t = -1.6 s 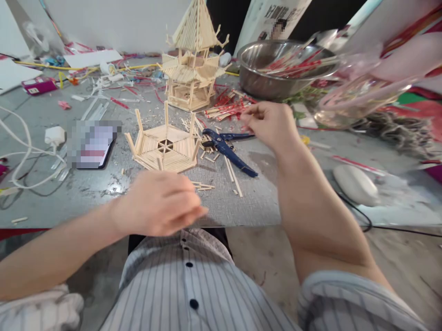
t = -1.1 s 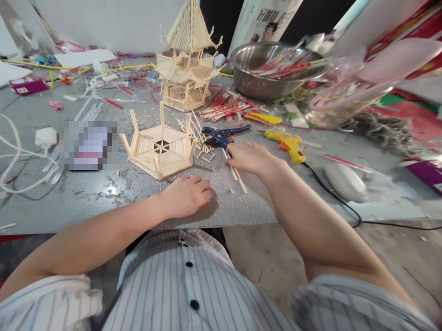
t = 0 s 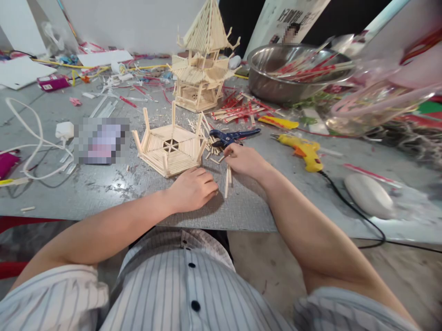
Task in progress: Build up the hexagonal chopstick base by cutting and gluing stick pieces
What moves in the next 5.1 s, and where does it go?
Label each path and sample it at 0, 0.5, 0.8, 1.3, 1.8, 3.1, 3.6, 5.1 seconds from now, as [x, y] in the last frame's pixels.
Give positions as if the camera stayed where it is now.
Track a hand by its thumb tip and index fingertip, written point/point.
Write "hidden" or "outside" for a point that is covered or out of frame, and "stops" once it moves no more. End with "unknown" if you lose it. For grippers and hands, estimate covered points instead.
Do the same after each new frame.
long wooden chopstick: [227, 179] [220, 166] [217, 164] [220, 174] [225, 159] hidden [228, 157] [237, 151]
shorter wooden chopstick: [231, 177] [225, 171] [222, 167] [217, 163] stops
left hand: [216, 193]/[212, 192] [216, 186]/[216, 181] [215, 181]/[215, 174] [221, 199]/[224, 196] [223, 202]/[226, 197] [213, 186]/[219, 174] [213, 187]/[213, 184] [214, 185]/[215, 184]
right hand: [228, 159]/[224, 157] [220, 161]/[214, 158] [217, 162]/[212, 160] [219, 158]/[214, 157] [241, 136]/[234, 133] [253, 128]/[246, 139] [249, 137]/[236, 146] [248, 144]/[251, 139]

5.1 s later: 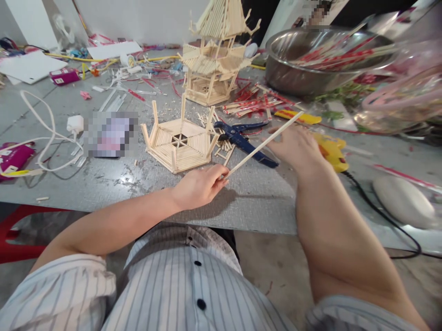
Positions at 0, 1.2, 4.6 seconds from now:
long wooden chopstick: [264, 143] [269, 144] [294, 170]
left hand: [225, 182]/[225, 181] [226, 182]/[227, 183] [224, 190]/[234, 185]
right hand: [262, 140]/[266, 134] [272, 130]/[270, 125] [206, 91]/[209, 95]

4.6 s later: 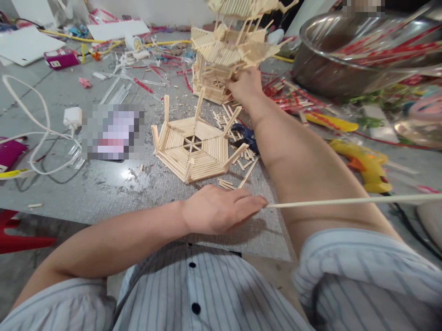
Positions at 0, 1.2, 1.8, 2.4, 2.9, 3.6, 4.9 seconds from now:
blue cutting pliers: [247, 136] [251, 136] [281, 95] outside outside hidden [366, 84]
long wooden chopstick: [352, 200] [314, 163] [278, 153] [262, 139] [297, 166] [302, 180] [199, 159]
left hand: [247, 211]/[258, 204] [247, 201]/[252, 197] [235, 185]/[236, 182] [223, 169]/[223, 163] [238, 188]/[238, 183] [245, 183]/[234, 185] [213, 160]/[212, 160]
right hand: [224, 84]/[226, 89] [278, 142]/[281, 140] [291, 123]/[292, 115] [412, 101]/[384, 97] [401, 113]/[360, 99] unknown

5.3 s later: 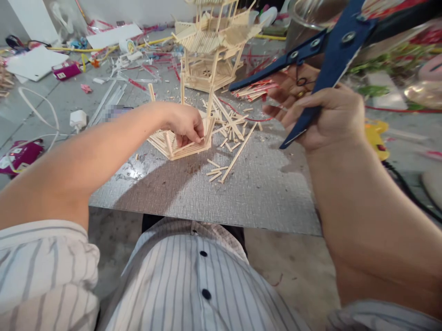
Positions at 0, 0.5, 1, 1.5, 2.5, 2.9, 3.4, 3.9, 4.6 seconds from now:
hexagonal chopstick base: [182, 135] [182, 135] [182, 135] [182, 135] [182, 135] [182, 135] [182, 135] [171, 123] [165, 120]
blue cutting pliers: [338, 52] [341, 51] [343, 50] [383, 35] [380, 30] [413, 9] [377, 47] [325, 68] [326, 70]
long wooden chopstick: [188, 145] [188, 145] [188, 145] [187, 142] [184, 141] [215, 153] [260, 170] [237, 142] [205, 29]
left hand: [199, 146]/[198, 148] [198, 148]/[197, 149] [199, 148]/[196, 149] [199, 145]/[196, 146] [194, 144]/[191, 145] [185, 12]/[182, 31] [217, 165]/[217, 163] [199, 151]/[206, 146] [162, 82]/[165, 94]
right hand: [300, 107]/[320, 90] [300, 105]/[321, 91] [300, 106]/[320, 84] [319, 99]/[333, 95] [321, 99]/[334, 89] [337, 95]/[356, 71] [329, 95]/[332, 80] [297, 111]/[298, 93] [294, 114]/[298, 92]

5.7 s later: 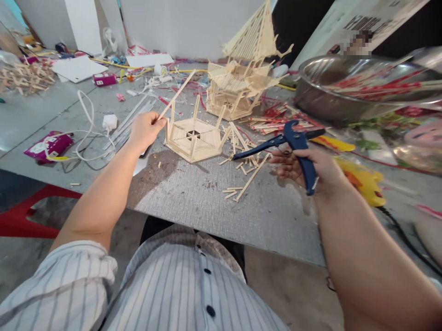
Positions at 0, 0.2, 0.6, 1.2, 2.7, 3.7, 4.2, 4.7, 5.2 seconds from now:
hexagonal chopstick base: [193, 136] [194, 138] [196, 140] [197, 141] [196, 140] [193, 136] [193, 136] [198, 142] [203, 141]
blue cutting pliers: [294, 142] [290, 142] [287, 146] [286, 147] [285, 147] [283, 146] [283, 146] [286, 146] [294, 142]
long wooden chopstick: [177, 95] [182, 97] [192, 108] [199, 113] [198, 119] [177, 87] [262, 140] [259, 142] [223, 131]
left hand: [164, 121]/[161, 129] [167, 124]/[162, 133] [173, 131]/[169, 138] [178, 137]/[175, 138] [180, 141]/[176, 137] [165, 121]/[165, 124] [232, 160]/[237, 155] [228, 160]/[226, 169] [203, 157]/[197, 168]
right hand: [291, 155]/[276, 154] [289, 155]/[278, 155] [287, 156]/[277, 158] [285, 159]/[274, 159] [284, 160]/[273, 159] [283, 159]/[273, 159] [281, 158]/[272, 159] [283, 157]/[272, 158] [292, 156]/[282, 155]

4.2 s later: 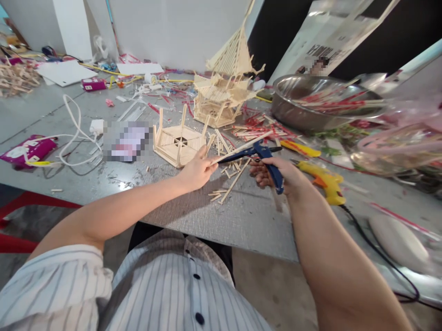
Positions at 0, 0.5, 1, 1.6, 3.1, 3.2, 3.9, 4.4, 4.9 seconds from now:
hexagonal chopstick base: [180, 143] [185, 148] [189, 147] [192, 146] [191, 146] [191, 146] [190, 144] stops
blue cutting pliers: [261, 153] [263, 152] [270, 149] [270, 150] [270, 150] [271, 151] [272, 150] [271, 150] [280, 143]
long wooden chopstick: [242, 147] [239, 149] [206, 138] [177, 117] [174, 116] [173, 115] [165, 113] [162, 113] [169, 114]
left hand: [216, 165]/[221, 160] [212, 165]/[211, 173] [188, 163]/[184, 173] [174, 148]/[171, 161] [170, 143]/[171, 153] [169, 142]/[171, 151] [167, 140]/[168, 145] [164, 139]/[166, 142] [165, 141]/[168, 148]
right hand: [260, 163]/[252, 164] [262, 163]/[252, 163] [270, 161]/[261, 161] [269, 161]/[258, 161] [269, 162]/[259, 161] [269, 162]/[259, 161] [269, 161]/[258, 160] [269, 161]/[258, 159] [278, 156]/[269, 154]

